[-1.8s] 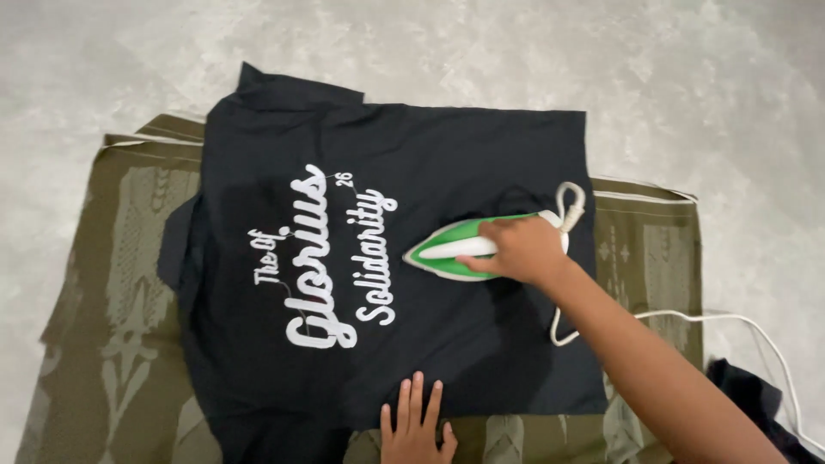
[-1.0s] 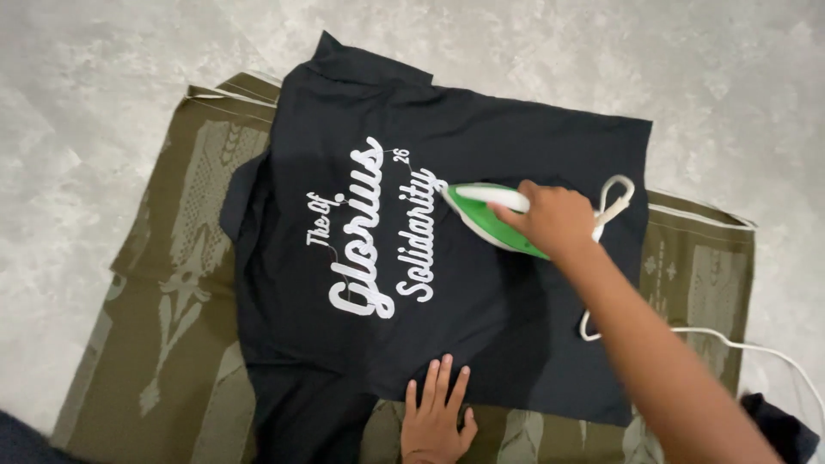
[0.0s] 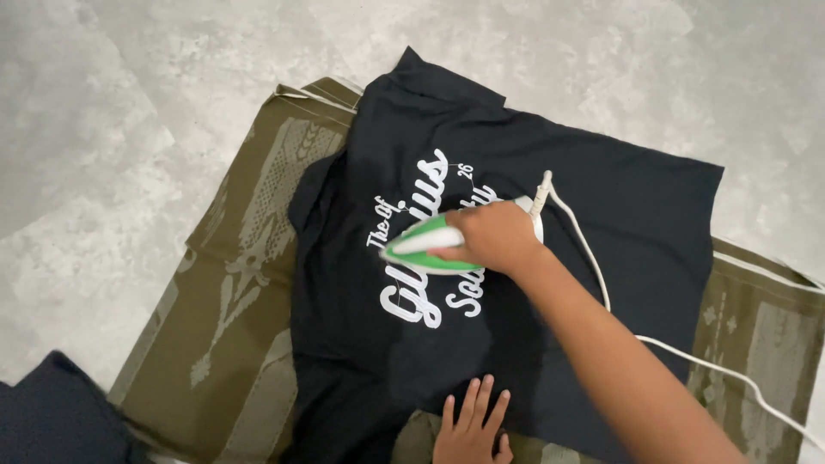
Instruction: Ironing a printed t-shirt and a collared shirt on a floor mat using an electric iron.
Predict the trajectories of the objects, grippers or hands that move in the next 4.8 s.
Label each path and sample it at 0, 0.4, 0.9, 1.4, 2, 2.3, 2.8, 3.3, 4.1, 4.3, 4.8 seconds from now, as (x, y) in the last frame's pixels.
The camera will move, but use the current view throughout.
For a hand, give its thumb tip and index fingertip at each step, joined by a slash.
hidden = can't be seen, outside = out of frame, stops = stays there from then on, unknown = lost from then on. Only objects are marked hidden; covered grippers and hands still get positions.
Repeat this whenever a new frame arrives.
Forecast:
green and white electric iron: (454, 242) (418, 229) (383, 229) (370, 223) (394, 215) (487, 243) (624, 254) (681, 277) (595, 276) (551, 269) (588, 289)
left hand: (502, 444)/(506, 393) (500, 441)/(502, 390) (498, 441)/(498, 392) (497, 441)/(498, 393) (505, 437)/(505, 386) (513, 439)/(513, 388) (522, 440)/(524, 390) (529, 444)/(529, 393) (520, 436)/(522, 387) (514, 435)/(516, 386) (509, 435)/(511, 387)
right hand: (436, 254)/(457, 225) (393, 223)/(430, 210) (357, 216)/(394, 207) (343, 219)/(378, 202) (374, 205)/(405, 189) (470, 233)/(501, 219) (617, 229)/(653, 231) (676, 256)/(716, 262) (571, 265)/(597, 268) (528, 259)/(552, 261) (568, 277)/(602, 283)

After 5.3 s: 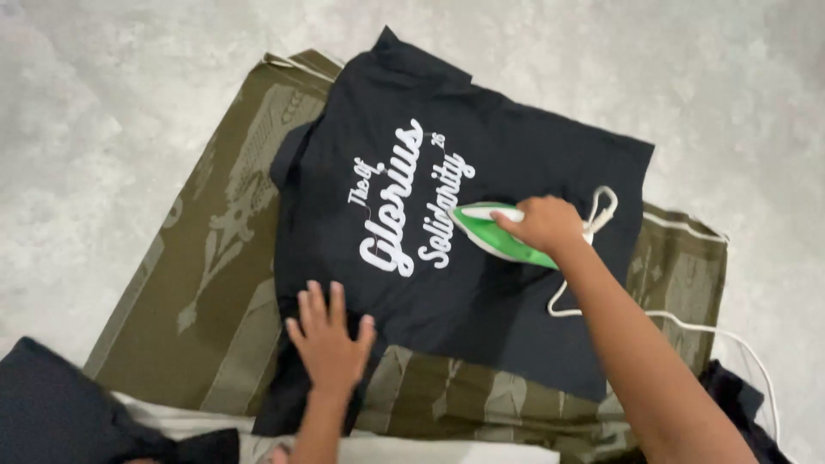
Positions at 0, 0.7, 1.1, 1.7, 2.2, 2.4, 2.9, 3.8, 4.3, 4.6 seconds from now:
green and white electric iron: (518, 233) (480, 221) (373, 202) (367, 165) (383, 136) (417, 138) (457, 153) (555, 201) (693, 380) (711, 450)
left hand: (368, 321)/(334, 285) (352, 341)/(305, 311) (350, 344)/(304, 314) (352, 339)/(305, 308) (349, 337)/(304, 305) (349, 336)/(304, 305) (347, 330)/(303, 299) (347, 328)/(306, 298) (348, 337)/(305, 311) (336, 355)/(301, 328)
right hand: (497, 216)/(528, 222) (465, 211)/(497, 207) (360, 195)/(395, 187) (351, 124)/(397, 141) (368, 106)/(404, 110) (402, 104)/(439, 119) (449, 128)/(481, 140) (556, 171)/(580, 188) (707, 388)/(706, 384) (711, 453)/(711, 453)

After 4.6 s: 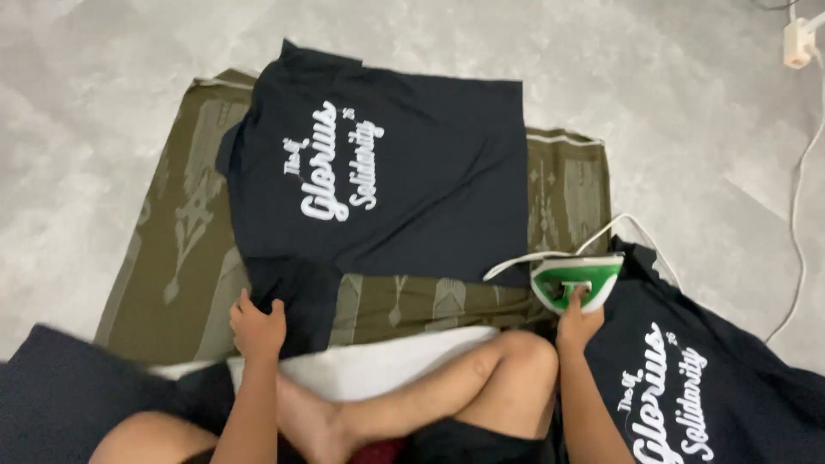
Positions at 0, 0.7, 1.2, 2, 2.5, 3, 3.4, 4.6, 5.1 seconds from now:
green and white electric iron: (575, 282) (580, 288) (570, 279) (609, 200) (559, 192) stops
black collared shirt with white lettering: (374, 174) (374, 174) (374, 174) (374, 174) (374, 174) (359, 183) (358, 198) (360, 265) (357, 256)
left hand: (277, 304)/(246, 293) (277, 327)/(262, 326) (266, 331)/(243, 336) (256, 346)/(239, 354) (251, 349)/(232, 356) (253, 332)/(251, 346) (205, 353)/(210, 353) outside (381, 314)/(365, 288)
right hand: (580, 287)/(584, 290) (578, 286)/(584, 293) (568, 279)/(573, 285) (599, 208)/(595, 219) (551, 207)/(557, 216) (471, 295)/(476, 273) (503, 292)/(503, 283) (524, 377)/(525, 369) (572, 241)/(590, 232)

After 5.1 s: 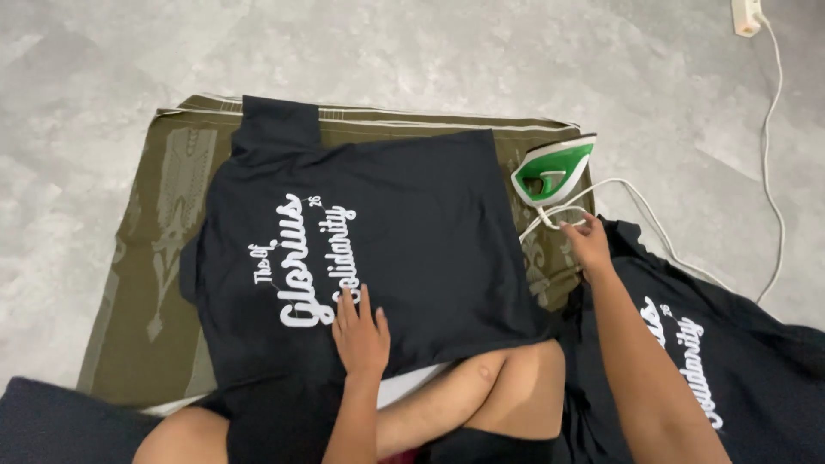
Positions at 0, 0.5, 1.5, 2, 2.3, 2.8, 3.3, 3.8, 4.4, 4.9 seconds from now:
green and white electric iron: (553, 171) (537, 155) (513, 161) (563, 68) (407, 178) (457, 165) (461, 171) (458, 166) (449, 155) (405, 170)
left hand: (379, 314)/(362, 289) (386, 368)/(366, 330) (389, 353)/(371, 318) (388, 347)/(371, 314) (388, 351)/(370, 316) (390, 354)/(372, 319) (386, 350)/(369, 315) (389, 349)/(370, 315) (394, 352)/(375, 318) (393, 345)/(371, 311)
right hand: (565, 227)/(583, 216) (537, 175)/(547, 157) (507, 153)/(507, 139) (549, 99)/(566, 76) (395, 189)/(415, 176) (440, 160)/(463, 153) (447, 184)/(468, 170) (440, 162)/(468, 158) (429, 154)/(457, 145) (388, 179)/(411, 165)

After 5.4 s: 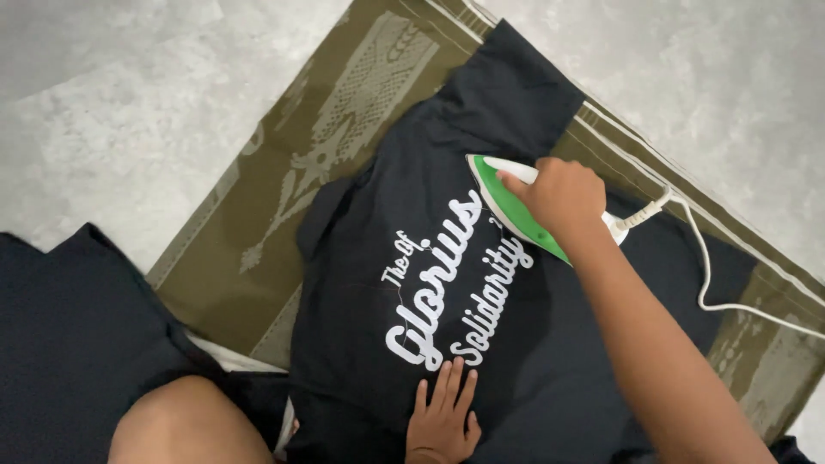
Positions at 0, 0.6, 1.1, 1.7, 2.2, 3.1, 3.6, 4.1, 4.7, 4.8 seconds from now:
green and white electric iron: (535, 208) (471, 199) (453, 186) (463, 176) (468, 204) (455, 188) (467, 183) (473, 189) (428, 213) (433, 216)
left hand: (472, 419)/(473, 372) (474, 421)/(471, 373) (475, 421)/(470, 374) (472, 417)/(469, 372) (411, 386)/(391, 345) (424, 379)/(397, 338) (426, 376)/(401, 335) (430, 376)/(405, 336) (423, 379)/(397, 338) (425, 380)/(399, 339)
right hand: (504, 180)/(546, 189) (438, 199)/(472, 180) (420, 172)/(461, 165) (426, 166)/(464, 154) (445, 180)/(463, 158) (430, 171)/(459, 151) (437, 182)/(470, 158) (443, 174)/(479, 159) (400, 216)/(432, 189) (402, 210)/(436, 189)

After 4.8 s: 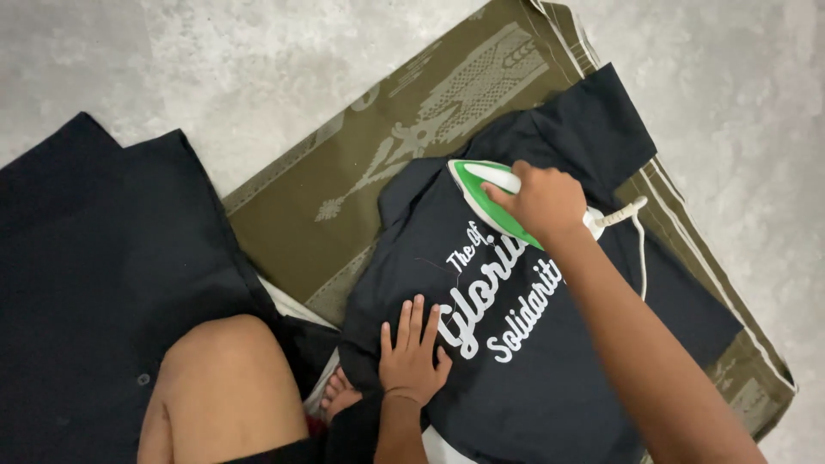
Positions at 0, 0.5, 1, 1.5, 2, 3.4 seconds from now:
green and white electric iron: (512, 204) (536, 190) (541, 181) (547, 178) (519, 197) (542, 178)
right hand: (488, 188)/(522, 182) (515, 165)/(548, 168) (527, 149)/(556, 155) (536, 148)/(565, 156) (502, 182)/(535, 182) (530, 149)/(563, 158)

